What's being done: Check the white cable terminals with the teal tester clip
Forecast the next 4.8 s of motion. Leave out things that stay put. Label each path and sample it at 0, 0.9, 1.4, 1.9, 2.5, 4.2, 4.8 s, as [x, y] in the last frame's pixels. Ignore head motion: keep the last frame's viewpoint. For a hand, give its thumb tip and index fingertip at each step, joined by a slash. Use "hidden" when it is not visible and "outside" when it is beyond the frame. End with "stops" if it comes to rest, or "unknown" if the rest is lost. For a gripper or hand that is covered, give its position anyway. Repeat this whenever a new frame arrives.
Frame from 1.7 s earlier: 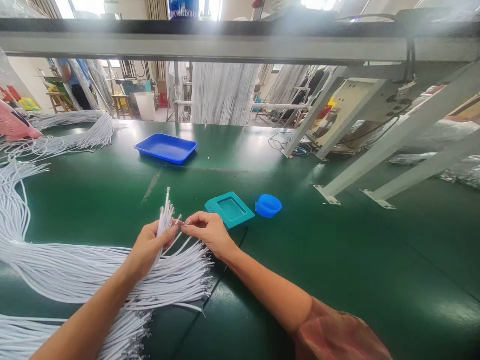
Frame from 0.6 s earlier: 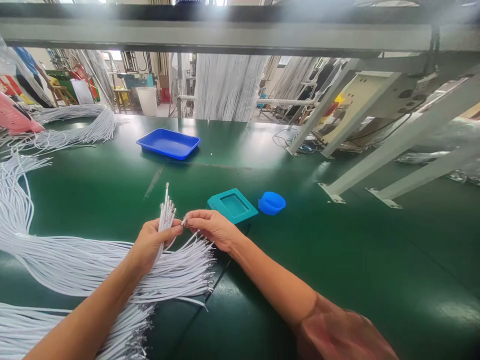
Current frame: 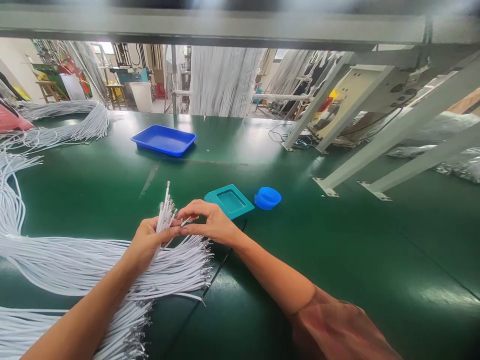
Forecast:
left hand: [181, 229]/[180, 226] [181, 225]/[178, 225] [181, 223]/[183, 213] [184, 227]/[181, 219] [184, 227]/[180, 220] [183, 232]/[182, 224] [180, 226]/[178, 224]
right hand: [183, 228]/[180, 218] [184, 214]/[182, 222] [193, 217]/[191, 211] [196, 215]/[197, 218] [204, 201]/[206, 185] [181, 221]/[185, 220] [186, 220]/[181, 216]

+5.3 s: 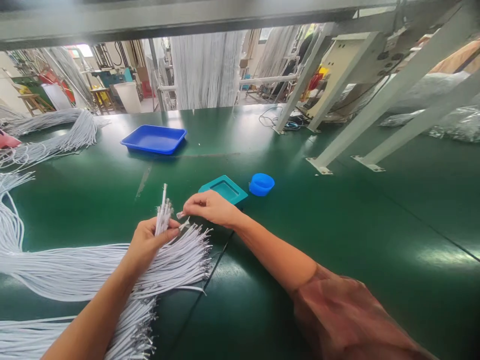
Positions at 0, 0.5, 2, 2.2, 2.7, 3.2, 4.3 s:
left hand: [179, 231]/[178, 228] [174, 224]/[174, 223] [177, 223]/[177, 213] [178, 223]/[176, 214] [179, 225]/[176, 218] [178, 226]/[176, 219] [170, 226]/[172, 229]
right hand: [186, 211]/[184, 215] [175, 215]/[172, 218] [195, 211]/[192, 215] [191, 211]/[193, 216] [191, 210]/[191, 213] [198, 195]/[195, 178] [174, 223]/[176, 225]

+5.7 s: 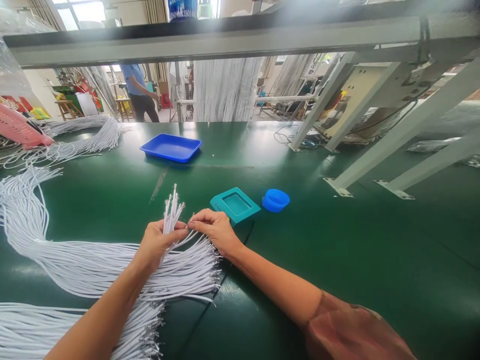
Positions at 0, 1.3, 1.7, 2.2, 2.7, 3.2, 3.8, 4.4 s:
left hand: [189, 232]/[184, 229] [187, 230]/[186, 231] [188, 229]/[185, 231] [188, 225]/[186, 216] [190, 231]/[189, 223] [189, 229]/[187, 222] [190, 231]/[186, 224] [191, 232]/[188, 227]
right hand: [189, 224]/[190, 224] [190, 223]/[189, 229] [190, 224]/[190, 228] [204, 221]/[201, 222] [200, 219]/[204, 223] [197, 215]/[191, 218] [191, 224]/[192, 222] [199, 220]/[205, 223]

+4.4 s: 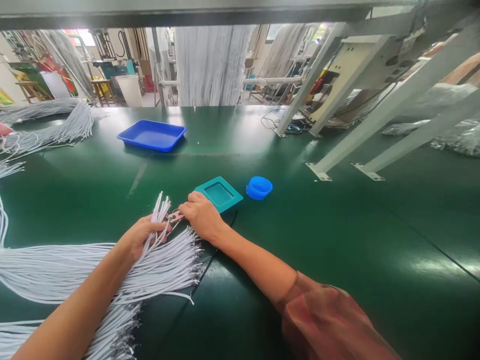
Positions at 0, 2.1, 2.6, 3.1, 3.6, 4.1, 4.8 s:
right hand: [180, 213]/[186, 216] [165, 225]/[168, 220] [165, 225]/[169, 219] [166, 222]/[171, 218] [168, 224]/[165, 213] [164, 224]/[167, 221] [168, 219]/[169, 226]

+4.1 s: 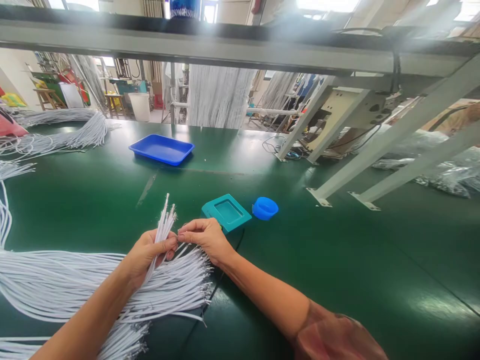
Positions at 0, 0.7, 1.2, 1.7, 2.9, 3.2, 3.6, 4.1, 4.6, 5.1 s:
left hand: [178, 240]/[176, 244] [178, 235]/[176, 238] [179, 237]/[179, 235] [180, 237]/[178, 227] [182, 240]/[179, 237] [179, 238]/[176, 232] [176, 236]/[178, 233] [174, 230]/[175, 230] [179, 237]/[176, 234] [177, 235]/[176, 235]
right hand: [178, 237]/[180, 233] [181, 232]/[180, 239] [182, 234]/[181, 238] [191, 229]/[191, 228] [197, 216]/[196, 199] [203, 209]/[203, 193] [199, 210]/[193, 207] [180, 230]/[182, 231] [184, 227]/[184, 226] [184, 230]/[181, 225]

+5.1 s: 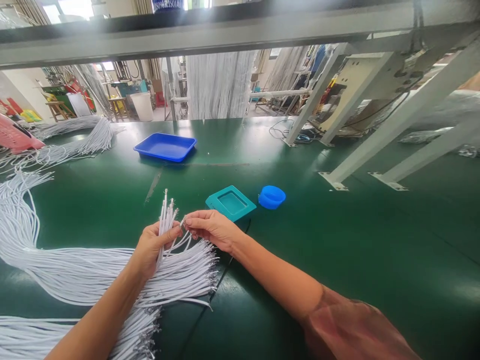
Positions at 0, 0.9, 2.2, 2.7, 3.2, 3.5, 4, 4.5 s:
bunch of white cables: [166, 222] [166, 225] [171, 225] [177, 224] [176, 224] [170, 224] stops
left hand: [182, 228]/[181, 229] [183, 231]/[182, 234] [184, 229]/[184, 219] [189, 233]/[185, 234] [189, 233]/[185, 231] [182, 232]/[183, 225] [180, 227]/[186, 225] [182, 227]/[185, 229]
right hand: [187, 223]/[184, 219] [184, 225]/[183, 225] [201, 220]/[199, 222] [196, 219]/[202, 223] [204, 206]/[203, 188] [206, 203]/[206, 189] [199, 208]/[195, 206] [185, 226]/[187, 227]

